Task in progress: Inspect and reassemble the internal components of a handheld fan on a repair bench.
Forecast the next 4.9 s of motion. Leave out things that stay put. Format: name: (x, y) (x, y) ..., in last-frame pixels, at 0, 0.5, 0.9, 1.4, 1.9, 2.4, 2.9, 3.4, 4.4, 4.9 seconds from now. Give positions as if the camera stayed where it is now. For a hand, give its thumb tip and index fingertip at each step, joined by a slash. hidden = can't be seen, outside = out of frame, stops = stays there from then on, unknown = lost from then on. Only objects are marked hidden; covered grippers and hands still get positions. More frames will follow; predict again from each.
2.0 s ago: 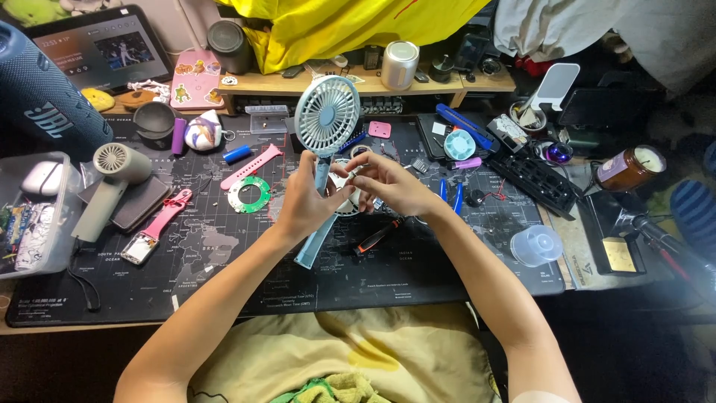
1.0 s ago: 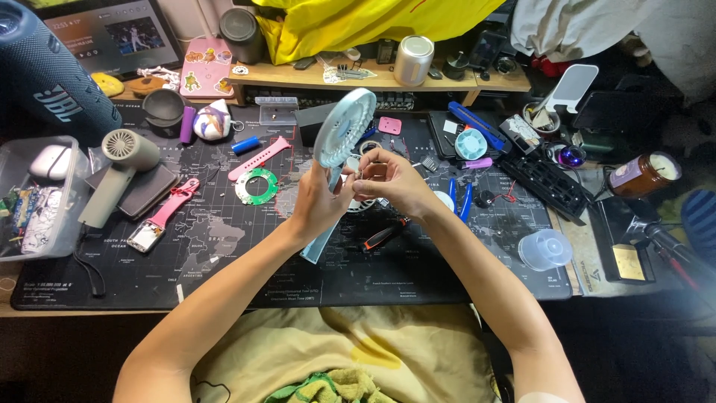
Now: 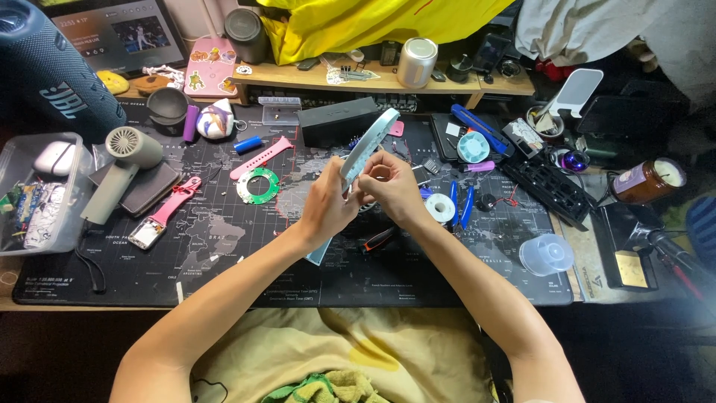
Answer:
light blue fan grille housing with handle: (364, 153) (364, 150) (378, 165) (355, 155) (345, 144) (326, 137) (315, 120) (321, 120) (340, 130) (353, 136)
small dark blue circuit board: hidden hidden hidden (367, 174) (376, 171) (377, 164) (375, 159) (383, 158) (365, 163) (366, 169)
left hand: (358, 184)/(353, 178) (356, 179)/(357, 162) (360, 189)/(363, 180) (346, 180)/(345, 176) (352, 176)/(347, 172) (348, 177)/(345, 170) (332, 161)/(329, 152) (321, 155)/(339, 147) (331, 168)/(352, 163) (341, 180)/(364, 166)
right hand: (357, 182)/(361, 173) (363, 179)/(363, 171) (357, 178)/(360, 175) (377, 177)/(371, 176) (383, 172)/(371, 147) (381, 167)/(371, 148) (372, 171)/(370, 142) (372, 163)/(372, 149) (363, 176)/(363, 153) (359, 180)/(364, 162)

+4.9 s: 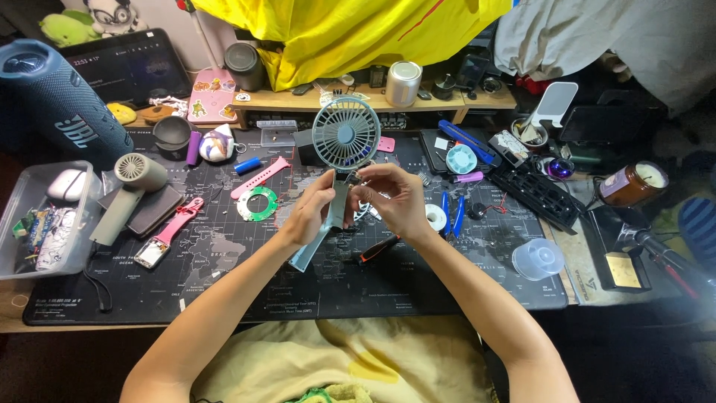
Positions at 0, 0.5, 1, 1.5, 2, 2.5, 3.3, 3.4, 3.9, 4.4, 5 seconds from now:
light blue fan grille housing with handle: (345, 150) (334, 145) (330, 142) (310, 134) (329, 139) (349, 151) (350, 155) (351, 155) (351, 157) (350, 154) (340, 144)
small dark blue circuit board: (357, 179) (390, 149) (388, 150) (387, 152) (373, 159) (352, 176) (350, 180) (350, 181) (349, 184) (350, 182) (355, 181)
left hand: (335, 191)/(356, 178) (321, 185)/(347, 170) (317, 181)/(346, 162) (315, 173)/(331, 153) (333, 187)/(344, 163) (347, 203)/(360, 186) (358, 208)/(366, 192) (358, 209)/(367, 192) (354, 208)/(362, 195) (348, 203)/(356, 171) (352, 192)/(356, 160)
right hand: (350, 190)/(354, 173) (389, 153)/(394, 143) (384, 154)/(391, 130) (392, 150)/(383, 150) (376, 163)/(372, 149) (353, 182)/(356, 171) (353, 185)/(354, 177) (353, 187)/(354, 177) (355, 185)/(354, 180) (357, 182)/(355, 178) (363, 181)/(357, 169)

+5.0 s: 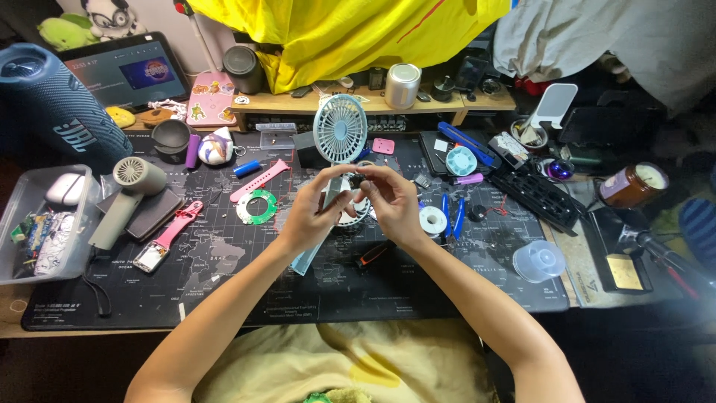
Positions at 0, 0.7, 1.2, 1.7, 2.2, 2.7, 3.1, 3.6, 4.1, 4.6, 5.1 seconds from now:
light blue fan grille housing with handle: (339, 144) (330, 145) (326, 172) (340, 160) (352, 162) (355, 165) (354, 162) stops
small dark blue circuit board: (355, 181) (355, 207) (358, 235) (357, 238) (357, 236) (357, 237) (359, 236) (359, 236) (356, 231) stops
left hand: (351, 192)/(356, 160) (351, 213)/(353, 197) (354, 250)/(343, 231) (344, 232)/(357, 223) (341, 226)/(360, 223) (342, 228)/(362, 227) (339, 225)/(364, 223) (341, 224)/(364, 222) (338, 218)/(362, 217) (339, 212)/(364, 212) (342, 211)/(366, 210)
right hand: (363, 182)/(356, 169) (355, 220)/(355, 197) (370, 242)/(367, 226) (362, 261)/(376, 240) (365, 251)/(374, 239) (363, 254)/(372, 241) (365, 251)/(373, 240) (364, 255)/(376, 241) (361, 251)/(373, 239) (354, 248)/(366, 229) (352, 247)/(362, 229)

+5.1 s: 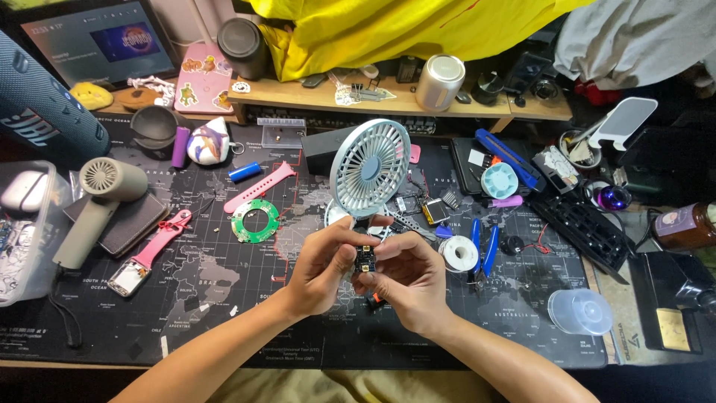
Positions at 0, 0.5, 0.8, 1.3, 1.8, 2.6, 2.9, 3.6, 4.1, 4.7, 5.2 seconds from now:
light blue fan grille housing with handle: (368, 179) (365, 175) (364, 174) (363, 176) (293, 128) (320, 179) stops
small dark blue circuit board: (365, 260) (364, 253) (363, 251) (362, 256) (404, 213) (375, 228) (370, 233) (368, 241) (370, 244) (370, 246) (357, 244)
left hand: (349, 241)/(379, 238) (349, 238)/(379, 235) (346, 240)/(374, 236) (348, 250)/(376, 240) (304, 172)/(285, 130) (308, 179)/(304, 150) (363, 237)/(376, 215) (361, 246)/(371, 223) (364, 249)/(375, 226) (363, 253)/(376, 228) (358, 239)/(349, 236)
right hand: (358, 276)/(371, 254) (357, 269)/(372, 245) (356, 268)/(369, 247) (358, 272)/(369, 251) (397, 226)/(412, 209) (369, 245)/(383, 225) (369, 252)/(380, 229) (367, 257)/(377, 234) (369, 259)/(380, 238) (368, 260)/(379, 240) (360, 252)/(354, 238)

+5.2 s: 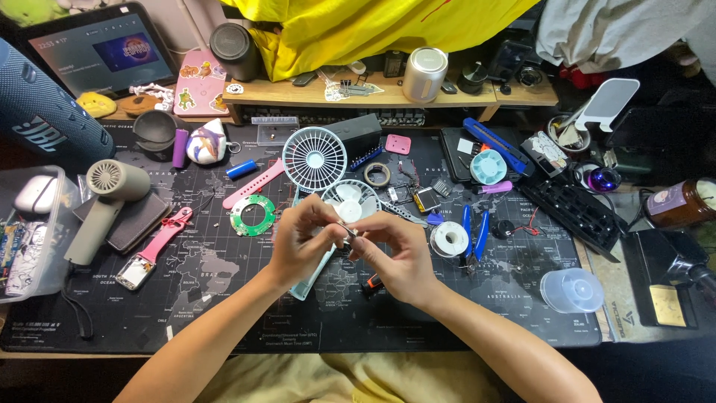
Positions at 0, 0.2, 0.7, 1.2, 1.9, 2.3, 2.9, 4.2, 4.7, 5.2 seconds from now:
small dark blue circuit board: (349, 234) (346, 227) (350, 218) (349, 228) (340, 199) hidden hidden (327, 210) (322, 207) (318, 209)
left hand: (350, 230)/(342, 228) (342, 220)/(337, 222) (344, 225)/(354, 202) (352, 239)/(358, 214) (340, 210)/(342, 188) (341, 190)/(340, 178) (335, 191)/(331, 180) (326, 217)/(326, 202) (317, 213)/(321, 199) (314, 213)/(318, 199)
right hand: (352, 242)/(345, 228) (348, 237)/(343, 224) (360, 227)/(350, 226) (363, 226)/(350, 227) (372, 223)/(370, 225) outside outside (331, 198)/(320, 205) (333, 199)/(324, 206) (336, 196)/(321, 195)

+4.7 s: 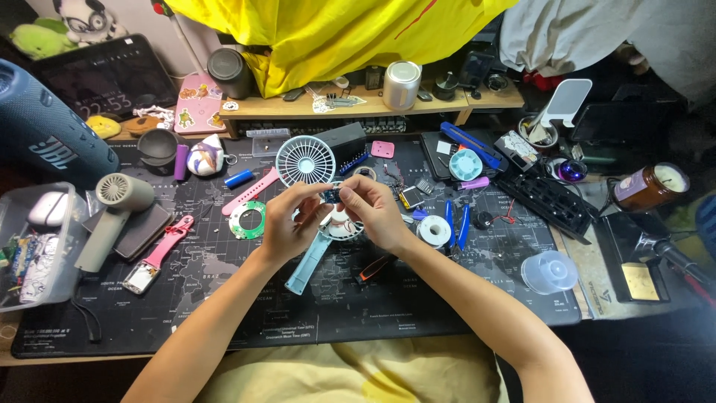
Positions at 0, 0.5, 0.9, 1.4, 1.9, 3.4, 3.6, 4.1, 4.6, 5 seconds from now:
right hand: (342, 189)/(334, 196) (344, 186)/(331, 186) (341, 189)/(328, 189) (342, 190)/(328, 201) (342, 191)/(326, 197) (336, 202)/(334, 198) (336, 200)/(332, 197) stops

